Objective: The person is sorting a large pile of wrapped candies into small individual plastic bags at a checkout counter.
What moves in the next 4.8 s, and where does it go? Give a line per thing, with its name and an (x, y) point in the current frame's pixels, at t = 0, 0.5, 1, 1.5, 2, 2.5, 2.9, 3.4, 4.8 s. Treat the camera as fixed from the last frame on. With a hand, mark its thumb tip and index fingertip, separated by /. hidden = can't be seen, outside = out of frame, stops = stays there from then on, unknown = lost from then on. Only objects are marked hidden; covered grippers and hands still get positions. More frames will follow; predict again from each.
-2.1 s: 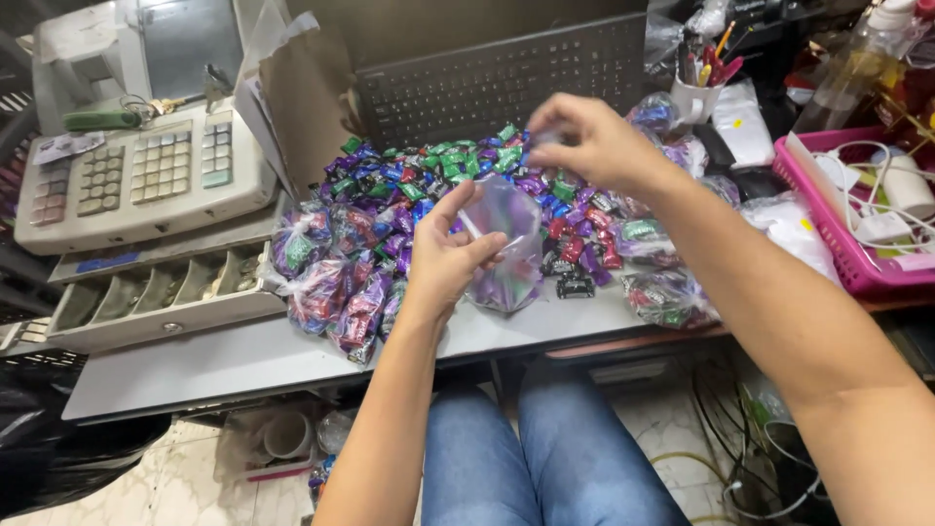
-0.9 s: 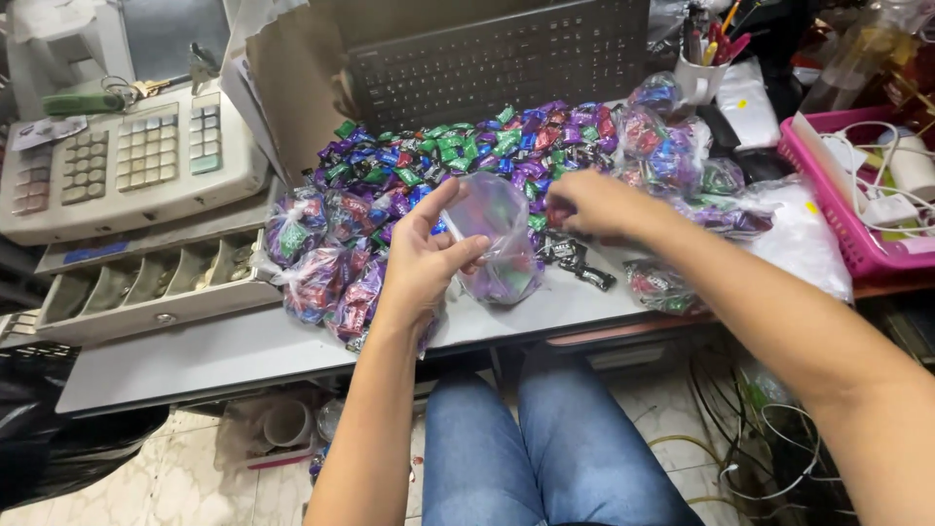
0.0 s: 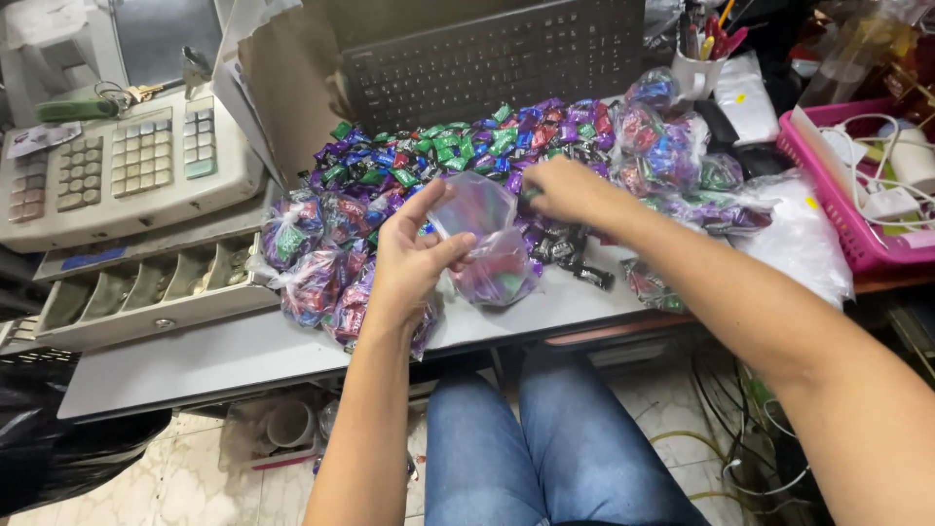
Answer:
clear plastic bag of assorted candies: (486, 245) (483, 246) (488, 251) (479, 256) (481, 256) (482, 252) (497, 272) (460, 365) (556, 409)
left hand: (471, 240)/(435, 182) (467, 243)/(432, 185) (474, 248)/(445, 187) (467, 253)/(441, 192) (471, 251)/(444, 189) (419, 235)/(439, 213) (412, 258)/(498, 308) (497, 368)/(508, 388) (542, 382)/(558, 359)
right hand: (533, 207)/(528, 199) (555, 241)/(555, 221) (593, 250)/(586, 241) (558, 200)/(557, 188) (559, 138)/(566, 142) (482, 213)/(480, 211) (491, 248)/(496, 242) (566, 393)/(560, 413) (560, 371)/(573, 366)

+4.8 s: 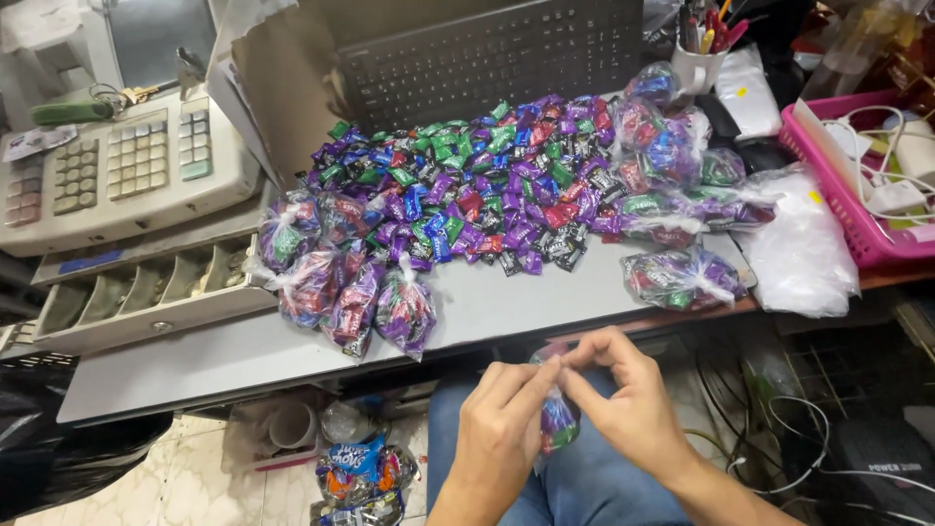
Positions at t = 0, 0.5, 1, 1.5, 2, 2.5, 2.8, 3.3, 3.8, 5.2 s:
clear plastic bag of assorted candies: (557, 409) (538, 378) (558, 394) (553, 391) (583, 381) (699, 175) (707, 192) stops
small clear plastic bag: hidden hidden hidden hidden hidden hidden hidden (801, 236) (852, 287) (562, 390)
left hand: (541, 382)/(558, 359) (544, 383)/(542, 388) (561, 393)/(558, 389) (535, 377)/(537, 375) (565, 370)/(546, 397) (710, 293)/(706, 236) (668, 273)/(686, 245) (786, 331)/(828, 296) (778, 325)/(767, 319) (516, 350)/(533, 363)
right hand: (560, 371)/(573, 366) (557, 385)/(562, 385) (569, 375)/(561, 381) (557, 412)/(551, 334) (566, 401)/(558, 374) (684, 212)/(700, 174) (822, 252)/(813, 234) (850, 282)/(840, 270) (889, 333)/outside (582, 328)/(599, 306)

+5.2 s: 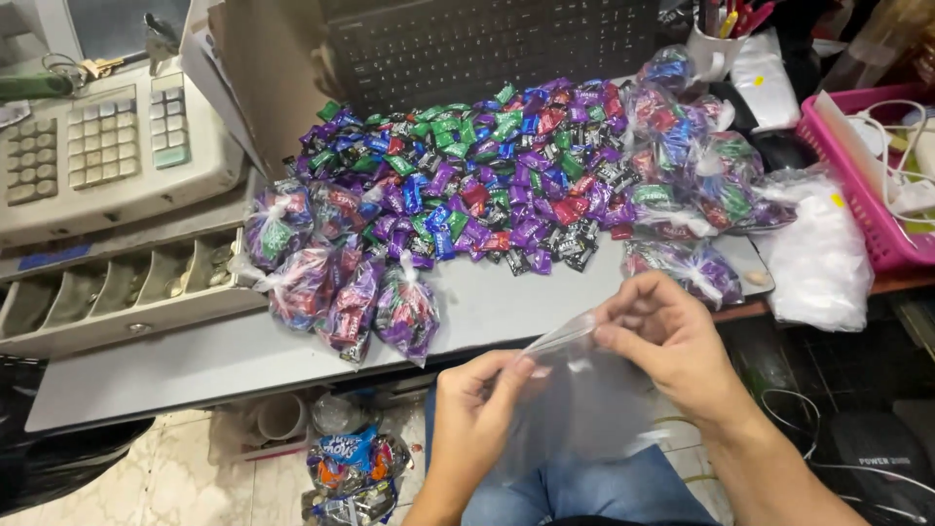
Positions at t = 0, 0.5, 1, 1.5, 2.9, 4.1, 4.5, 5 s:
small clear plastic bag: (577, 402) (564, 404) (548, 360) (550, 354) (526, 233) (499, 232) (489, 235) (488, 237)
left hand: (530, 361)/(546, 373) (507, 348)/(490, 362) (481, 367)/(486, 369) (490, 363)/(530, 330) (502, 230)/(498, 181) (465, 232)/(455, 177) (462, 234)/(448, 183) (460, 240)/(445, 187)
right hand: (598, 335)/(616, 312) (570, 371)/(588, 310) (595, 338)/(614, 293) (582, 209)/(580, 215) (576, 191)/(580, 164) (540, 213)/(520, 199) (544, 185)/(531, 179) (555, 251)/(539, 229)

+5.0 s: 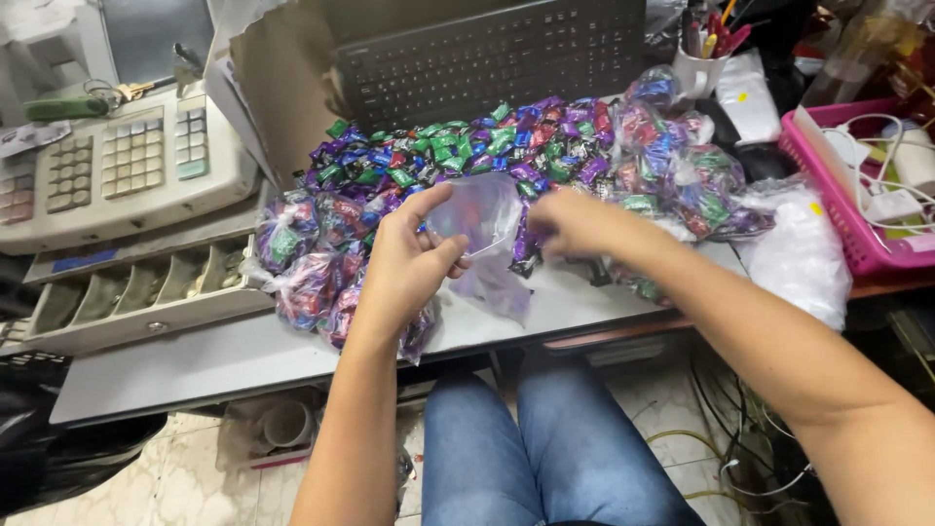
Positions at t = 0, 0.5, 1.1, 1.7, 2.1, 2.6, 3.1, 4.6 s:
small clear plastic bag: (484, 243) (493, 250) (492, 253) (460, 253) (469, 250) (474, 248) (468, 222) (456, 246)
left hand: (456, 244)/(443, 196) (473, 236)/(457, 183) (475, 234)/(455, 180) (439, 251)/(423, 198) (446, 255)/(426, 200) (476, 250)/(450, 183) (458, 235)/(422, 162) (438, 261)/(409, 207)
right hand: (550, 257)/(534, 237) (491, 192)/(480, 161) (489, 193)/(486, 169) (530, 187)/(520, 178) (492, 199)/(488, 176) (469, 208)/(462, 182) (530, 196)/(519, 185) (501, 257)/(500, 231)

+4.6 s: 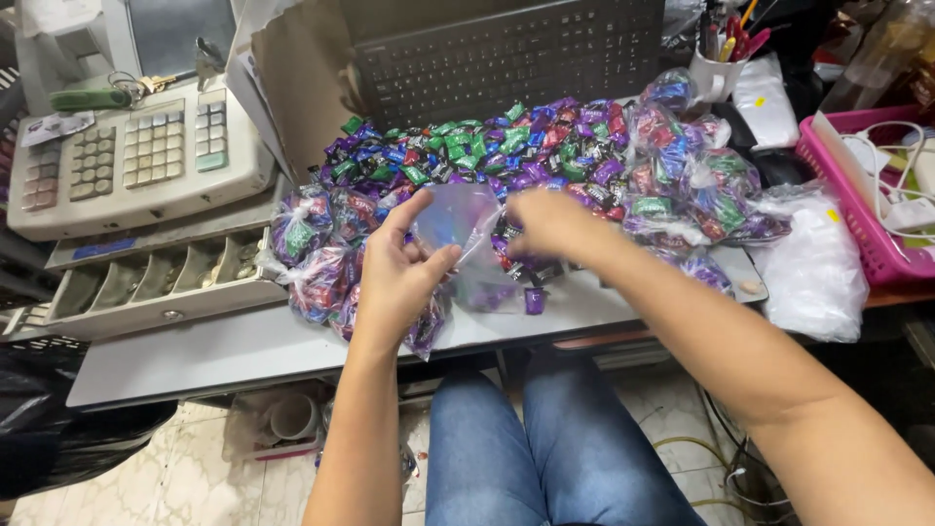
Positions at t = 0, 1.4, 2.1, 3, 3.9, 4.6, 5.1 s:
small clear plastic bag: (467, 244) (462, 249) (445, 252) (460, 250) (473, 239) (392, 196) (424, 232)
left hand: (450, 259)/(421, 204) (442, 264)/(414, 209) (428, 271)/(395, 214) (447, 261)/(409, 201) (467, 243)/(432, 181) (378, 217)/(323, 138) (418, 238)/(370, 168)
right hand: (511, 257)/(511, 230) (503, 210)/(495, 211) (498, 230)/(493, 229) (514, 209)/(507, 202) (513, 207)/(491, 184) (463, 227)/(447, 202) (488, 181)/(485, 183)

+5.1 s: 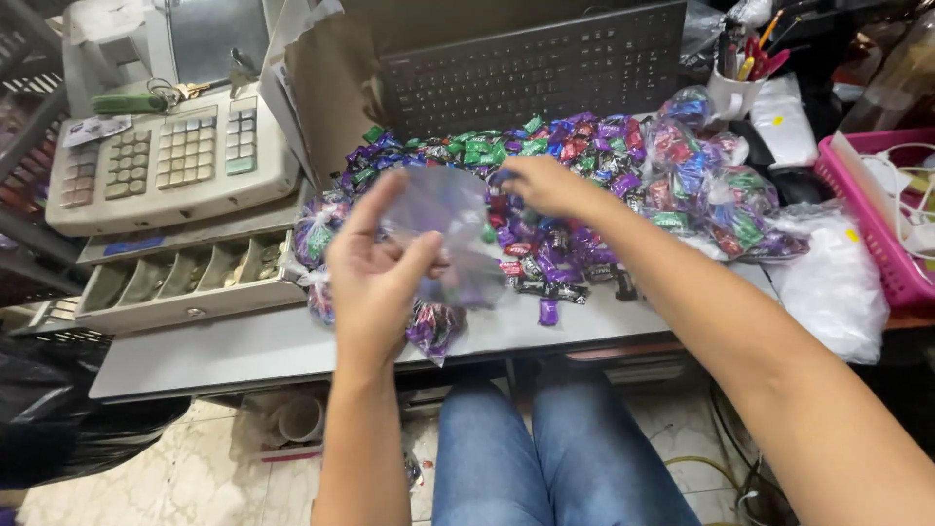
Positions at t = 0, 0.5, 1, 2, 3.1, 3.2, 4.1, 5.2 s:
small clear plastic bag: (446, 234) (456, 234) (457, 227) (479, 242) (489, 236) (496, 242) (488, 248) (485, 252)
left hand: (440, 239)/(395, 170) (448, 243)/(396, 183) (451, 233)/(397, 168) (473, 253)/(430, 192) (496, 256)/(440, 178) (507, 263)/(453, 186) (492, 270)/(438, 202) (485, 272)/(429, 204)
right hand: (505, 187)/(502, 189) (478, 175)/(479, 168) (517, 218)/(500, 227) (529, 177)/(514, 174) (536, 198)/(526, 185) (539, 188)/(533, 174) (515, 162)/(513, 145) (535, 225)/(524, 212)

